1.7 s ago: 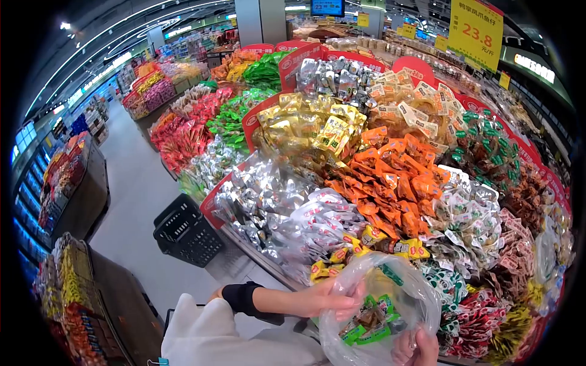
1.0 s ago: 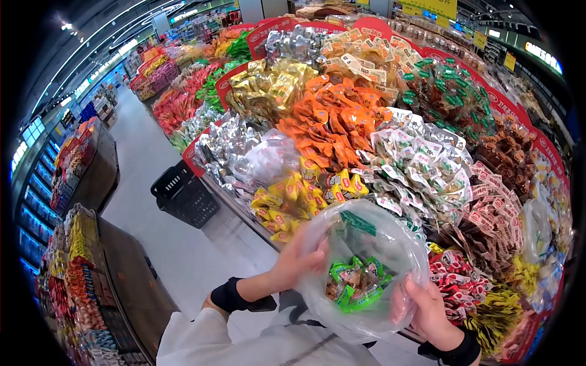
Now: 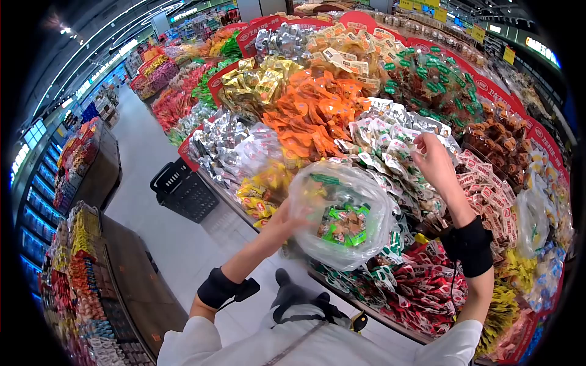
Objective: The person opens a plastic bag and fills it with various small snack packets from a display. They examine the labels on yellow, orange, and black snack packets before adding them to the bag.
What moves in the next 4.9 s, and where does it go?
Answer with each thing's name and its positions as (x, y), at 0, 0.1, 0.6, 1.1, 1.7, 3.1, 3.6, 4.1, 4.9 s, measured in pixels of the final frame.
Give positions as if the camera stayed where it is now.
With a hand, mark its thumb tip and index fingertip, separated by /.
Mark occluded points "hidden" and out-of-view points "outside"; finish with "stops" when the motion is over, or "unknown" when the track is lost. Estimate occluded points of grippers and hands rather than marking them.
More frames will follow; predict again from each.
clear plastic bag of snacks: (341, 216) (340, 216) (340, 220) (340, 220) (340, 220) (341, 225) (343, 224) (348, 228) (334, 232)
white and green packet of pale snacks: (409, 146) (404, 148) (403, 126) (308, 181) (365, 187) (345, 230) (345, 230) hidden hidden
white and green packet of pale snacks: hidden hidden hidden hidden hidden (393, 152) (393, 146) (338, 243) (337, 234)
left hand: (305, 218)/(304, 195) (302, 221)/(301, 193) (271, 227)/(272, 200) (254, 258)/(254, 235) (287, 220)/(273, 205) (297, 228)/(298, 210) (301, 227)/(301, 209) (304, 224)/(301, 204) (287, 226)/(285, 209)
right hand: (416, 152)/(420, 143) (412, 153)/(416, 146) (426, 114)/(430, 115) (340, 150)/(342, 158) (405, 166)/(405, 165) (399, 171)/(406, 162) (428, 128)/(432, 137) (336, 239)/(331, 231) (371, 212)/(379, 198)

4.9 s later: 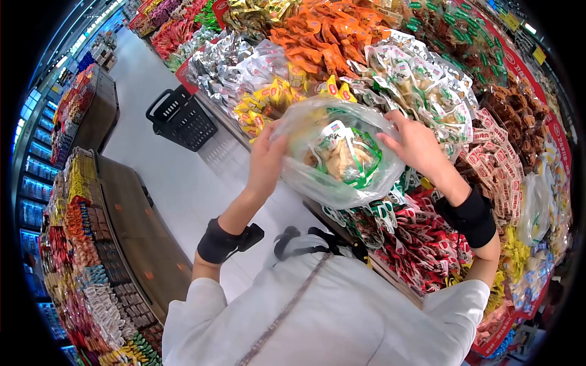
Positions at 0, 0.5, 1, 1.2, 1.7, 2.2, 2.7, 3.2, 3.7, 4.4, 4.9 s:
clear plastic bag of snacks: (339, 152) (344, 107) (338, 114) (336, 112) (336, 122) stops
white and green packet of pale snacks: (342, 154) (334, 123) (335, 127) (335, 127) hidden hidden hidden hidden hidden hidden hidden
dark green packet of dried fish: hidden hidden hidden hidden (391, 190) (372, 199) (361, 221) (356, 209) (333, 179) (349, 201) (364, 190)
left hand: (287, 135)/(286, 118) (281, 79)/(298, 76) (293, 97)/(295, 91) (283, 105)/(271, 87) (309, 151)/(310, 121) (329, 202)/(332, 178) (330, 239)/(326, 228) (325, 232)/(333, 242) (300, 195)/(302, 184) (323, 236)/(332, 241) (320, 265)/(301, 225)
right hand: (383, 134)/(393, 122) (399, 60)/(391, 69) (388, 72)/(378, 74) (407, 110)/(410, 95) (398, 193)/(401, 190) (405, 170)/(403, 170) (391, 177)/(384, 173) (395, 170)/(389, 163) (389, 187)/(375, 165) (409, 198)/(374, 177) (393, 187)/(380, 176)

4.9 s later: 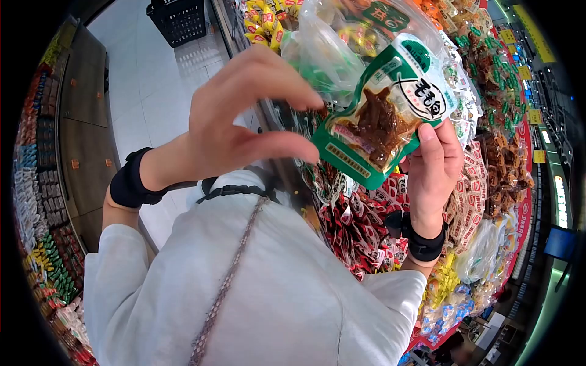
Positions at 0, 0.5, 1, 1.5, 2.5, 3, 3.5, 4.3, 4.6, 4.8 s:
dark green packet of dried fish: (385, 113) (366, 123) (360, 115) (355, 111) (357, 74) (352, 90) (346, 102) (334, 49) (330, 48) (325, 46)
left hand: (304, 174)/(310, 96) (319, 140)/(304, 129) (312, 137)/(294, 133) (310, 129)/(303, 123) (312, 93)/(325, 59) (320, 149)/(336, 122) (320, 159)/(332, 138) (307, 88)/(329, 95) (306, 87)/(327, 97) (300, 81)/(328, 91)
right hand: (423, 126)/(412, 108) (416, 121)/(400, 122) (412, 113)/(396, 125) (407, 113)/(390, 122) (384, 119)/(367, 111) (396, 112)/(388, 114) (392, 106)/(382, 114) (344, 158)/(321, 114) (347, 154)/(331, 106) (369, 153)/(360, 100)

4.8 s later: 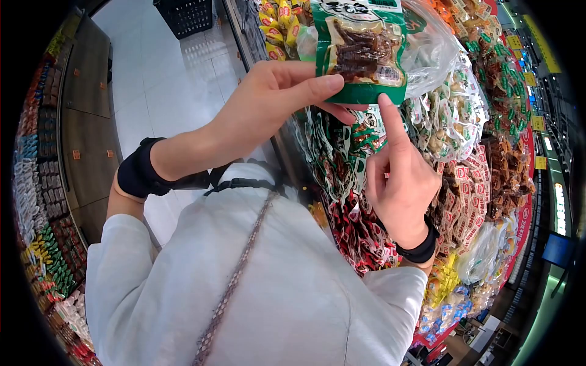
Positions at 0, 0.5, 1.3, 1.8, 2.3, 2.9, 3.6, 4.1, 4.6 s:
clear plastic bag of snacks: (421, 50) (421, 50) (421, 50) (421, 50) (401, 66) (406, 64) (394, 52) (389, 48) (385, 45)
dark green packet of dried fish: (361, 46) (368, 50) (391, 117) (467, 66) (376, 50) hidden hidden hidden hidden
dark green packet of dried fish: hidden hidden hidden hidden hidden hidden hidden (364, 118) (391, 119)
left hand: (337, 78)/(358, 90) (344, 84)/(359, 91) (325, 92)/(345, 82) (352, 62)/(386, 40) (344, 77)/(359, 82) (356, 61)/(376, 49) (341, 49)/(362, 39) (340, 45)/(369, 42) (337, 45)/(365, 39)
right hand: (390, 153)/(389, 102) (364, 157)/(352, 110) (425, 131)/(403, 103) (475, 75)/(484, 63) (379, 37)/(381, 31) (428, 115)/(431, 109) (383, 124)/(390, 125) (368, 119)/(371, 119) (421, 137)/(422, 134)

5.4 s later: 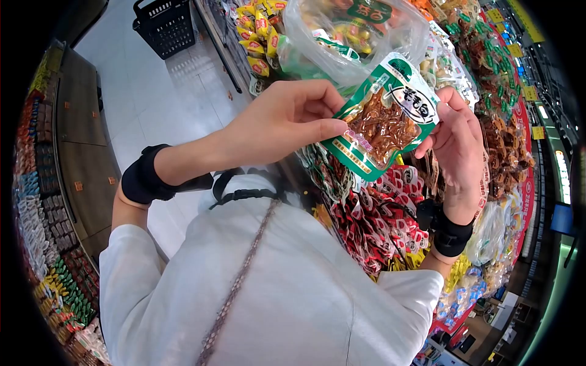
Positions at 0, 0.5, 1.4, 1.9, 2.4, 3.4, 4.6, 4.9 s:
clear plastic bag of snacks: (353, 38) (360, 55) (360, 57) (363, 49) (359, 52) (350, 40) stops
dark green packet of dried fish: (385, 117) (388, 24) (332, 48) stops
dark green packet of dried fish: hidden hidden hidden (330, 108) (355, 119) (359, 134) (354, 124) (355, 121)
left hand: (342, 131)/(340, 124) (305, 60)/(326, 48) (302, 115)/(321, 118) (317, 54)/(335, 36) (315, 49)/(325, 40) (320, 133)/(329, 133) (332, 145)/(342, 145) (333, 146)/(345, 147)
right hand: (442, 104)/(432, 105) (426, 25)/(423, 22) (392, 137)/(394, 133) (334, 103)/(340, 100) (379, 127)/(381, 123) (373, 151)/(375, 149) (364, 167)/(367, 159) (365, 145)/(369, 138)

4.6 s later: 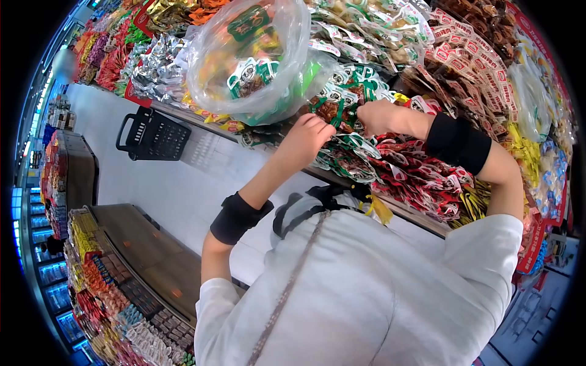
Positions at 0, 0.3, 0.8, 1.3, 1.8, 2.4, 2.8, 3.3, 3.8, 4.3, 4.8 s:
dark green packet of dried fish: hidden hidden hidden hidden (359, 80) (348, 80) (355, 57) (344, 83) (359, 140) (352, 109) hidden
left hand: (325, 141)/(333, 134) (325, 141)/(336, 135) (323, 138)/(336, 130) (325, 134)/(329, 128) (324, 135)/(328, 129) (325, 135)/(329, 129) (338, 129)/(341, 114) (331, 115)/(332, 109) (331, 154)/(330, 144) (323, 135)/(326, 129) (320, 137)/(325, 130)
right hand: (370, 134)/(369, 124) (353, 117)/(353, 108) (344, 122)/(342, 115) (342, 126)/(343, 121) (379, 106)/(382, 99) (356, 86)/(364, 82) (388, 76)/(397, 77) (366, 109)/(377, 107) (382, 139)/(383, 130) (372, 100)/(378, 94) (342, 113)/(346, 109)

